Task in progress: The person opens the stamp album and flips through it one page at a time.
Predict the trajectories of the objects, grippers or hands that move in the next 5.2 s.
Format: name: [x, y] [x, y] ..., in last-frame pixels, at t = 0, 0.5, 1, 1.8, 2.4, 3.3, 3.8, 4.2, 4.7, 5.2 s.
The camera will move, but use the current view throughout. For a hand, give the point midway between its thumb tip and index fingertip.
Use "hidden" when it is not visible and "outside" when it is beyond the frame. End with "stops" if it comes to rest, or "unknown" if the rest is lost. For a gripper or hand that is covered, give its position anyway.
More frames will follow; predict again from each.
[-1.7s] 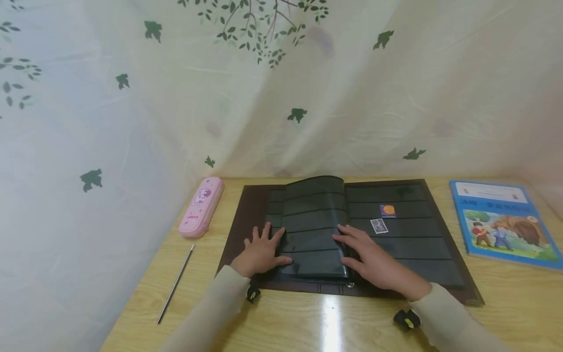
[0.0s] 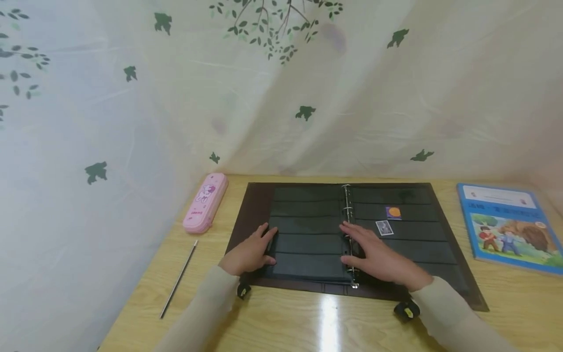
black album page with two stamps: [404, 233] [404, 233] [404, 233] [403, 235] [392, 233] [370, 214] [354, 210] [326, 199] [317, 225] [320, 225]
right hand: [342, 241] [397, 249] [437, 263] [440, 258] [424, 249] [384, 221] [365, 225] [346, 239] [337, 250] [351, 244]

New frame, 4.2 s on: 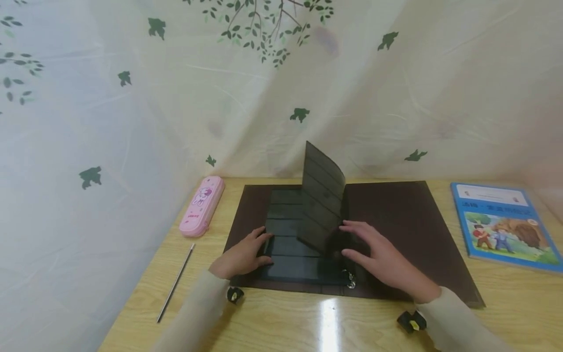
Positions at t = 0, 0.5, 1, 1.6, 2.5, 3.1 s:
black album page with two stamps: [321, 200] [313, 226] [316, 226] [314, 228] [310, 229] [305, 233]
left hand: [274, 245] [281, 233] [288, 244] [285, 246] [279, 246] [271, 247]
right hand: [342, 239] [333, 251] [347, 244] [345, 243] [338, 244] [333, 248]

